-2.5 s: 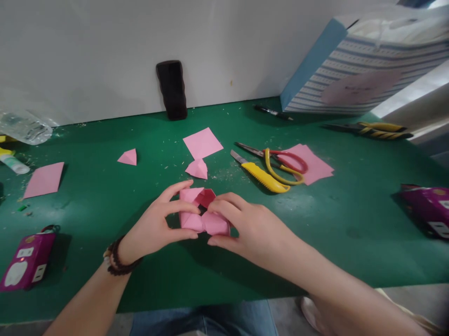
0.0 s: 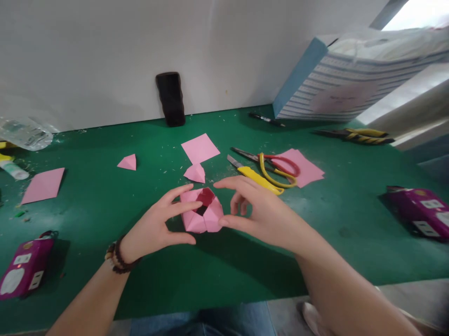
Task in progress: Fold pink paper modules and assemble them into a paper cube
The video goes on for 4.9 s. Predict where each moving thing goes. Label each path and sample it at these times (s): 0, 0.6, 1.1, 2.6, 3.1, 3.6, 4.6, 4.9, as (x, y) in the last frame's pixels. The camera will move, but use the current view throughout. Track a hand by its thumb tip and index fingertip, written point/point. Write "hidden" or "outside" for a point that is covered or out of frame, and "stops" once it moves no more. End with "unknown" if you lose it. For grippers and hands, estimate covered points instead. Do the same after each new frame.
pink origami cube assembly: (202, 211) (201, 218) (204, 222) (207, 225) (210, 226) (210, 229) stops
folded pink paper module: (195, 174) (195, 174) (209, 174) (216, 203) (213, 204) (212, 207) stops
left hand: (195, 240)/(202, 203) (195, 238)/(198, 194) (190, 220)/(198, 198) (189, 206)/(197, 198) (192, 210)/(196, 202) (193, 213)/(197, 207) (198, 220)/(199, 208) (199, 219)/(200, 208)
right hand: (216, 215)/(213, 189) (213, 172)/(209, 166) (212, 179)/(208, 168) (216, 210)/(209, 197) (213, 211)/(204, 199) (216, 215)/(202, 201) (207, 220)/(201, 208) (207, 212)/(201, 208)

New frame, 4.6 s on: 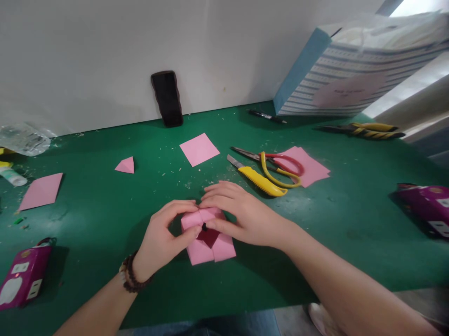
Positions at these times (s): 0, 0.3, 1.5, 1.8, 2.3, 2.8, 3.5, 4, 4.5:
pink origami cube assembly: (208, 237) (209, 237) (198, 213) (201, 206) (196, 212) (198, 211) (198, 216) stops
left hand: (197, 225)/(198, 212) (198, 224)/(199, 212) (184, 211)/(180, 203) (198, 224)/(186, 222) (189, 222)/(176, 208) (209, 263)/(187, 188) (201, 249)/(203, 191) (205, 247)/(199, 192) (206, 248)/(199, 192)
right hand: (206, 226)/(200, 212) (206, 217)/(200, 212) (223, 191)/(215, 180) (213, 220)/(205, 183) (220, 217)/(202, 182) (209, 207)/(206, 182) (212, 213)/(203, 195) (212, 211)/(205, 191) (213, 213)/(203, 200)

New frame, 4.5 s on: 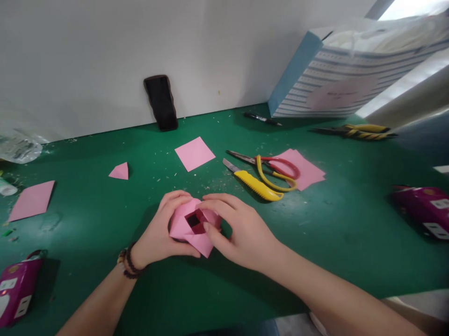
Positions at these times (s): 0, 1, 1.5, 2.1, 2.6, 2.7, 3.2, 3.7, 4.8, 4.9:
pink origami cube assembly: (194, 226) (194, 223) (192, 218) (192, 219) (192, 218) stops
left hand: (202, 258)/(194, 200) (200, 257)/(194, 193) (179, 230)/(191, 209) (177, 227)/(189, 215) (178, 227)/(190, 213) (177, 226)/(190, 213) (178, 226)/(191, 212) (180, 226)/(193, 212) (184, 229)/(194, 200) (184, 229)/(193, 199)
right hand: (209, 222)/(198, 209) (201, 250)/(194, 230) (209, 237)/(197, 231) (209, 239)/(198, 229) (212, 238)/(192, 231) (211, 238)/(194, 232) (210, 240)/(196, 233) (211, 239)/(196, 231) (209, 238)/(192, 230) (206, 239)/(194, 227)

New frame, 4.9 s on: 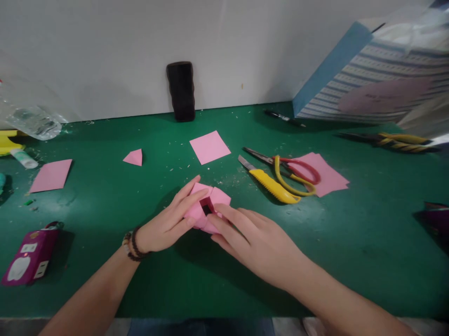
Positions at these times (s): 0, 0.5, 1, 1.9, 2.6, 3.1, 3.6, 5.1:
pink origami cube assembly: (208, 207) (208, 208) (207, 210) (200, 224) (206, 232) (206, 234) stops
left hand: (196, 218)/(208, 190) (198, 219)/(208, 187) (198, 229)/(209, 211) (197, 221)/(207, 199) (203, 238)/(209, 213) (202, 237)/(211, 217) (196, 225)/(206, 221) (195, 226)/(217, 205)
right hand: (219, 231)/(208, 218) (214, 234)/(208, 219) (219, 234)/(220, 213) (214, 228)/(214, 208) (217, 239)/(212, 211) (214, 237)/(213, 220) (216, 237)/(210, 223) (210, 243)/(208, 231)

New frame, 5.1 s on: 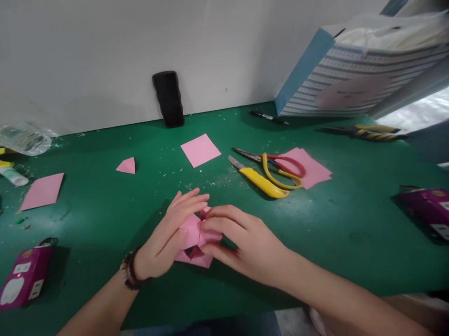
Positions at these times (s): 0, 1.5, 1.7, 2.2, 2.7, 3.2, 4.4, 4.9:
pink origami cube assembly: (197, 238) (201, 233) (201, 233) (202, 232) (201, 233) (200, 231) (204, 233) (206, 231)
left hand: (188, 229)/(208, 206) (193, 217)/(195, 210) (192, 217)/(194, 209) (194, 217)/(196, 209) (193, 216)/(194, 209) (169, 208)/(171, 185) (187, 245)/(178, 243) (199, 246)/(190, 199)
right hand: (203, 244)/(201, 232) (203, 210)/(200, 211) (204, 208)/(200, 211) (201, 207)/(199, 211) (201, 205)/(199, 209) (209, 204)/(202, 188) (206, 230)/(201, 230) (226, 229)/(215, 236)

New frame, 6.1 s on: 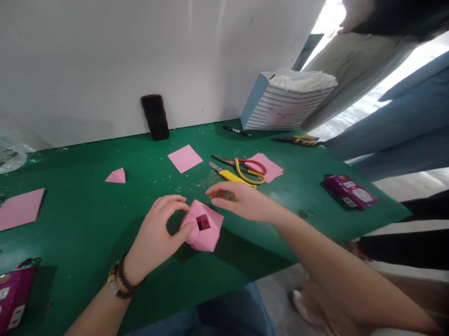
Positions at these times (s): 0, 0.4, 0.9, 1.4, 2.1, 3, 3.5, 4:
left hand: (189, 221)/(189, 215) (196, 211)/(196, 211) (194, 210)/(195, 214) (199, 206)/(195, 214) (207, 225)/(199, 237) (178, 210)/(177, 224) (176, 220)/(176, 209) unknown
right hand: (211, 199)/(205, 195) (205, 192)/(196, 198) (211, 195)/(199, 199) (206, 201)/(196, 189) (209, 207)/(199, 201) (209, 213)/(198, 205) (207, 205)/(198, 198) (220, 225)/(219, 202)

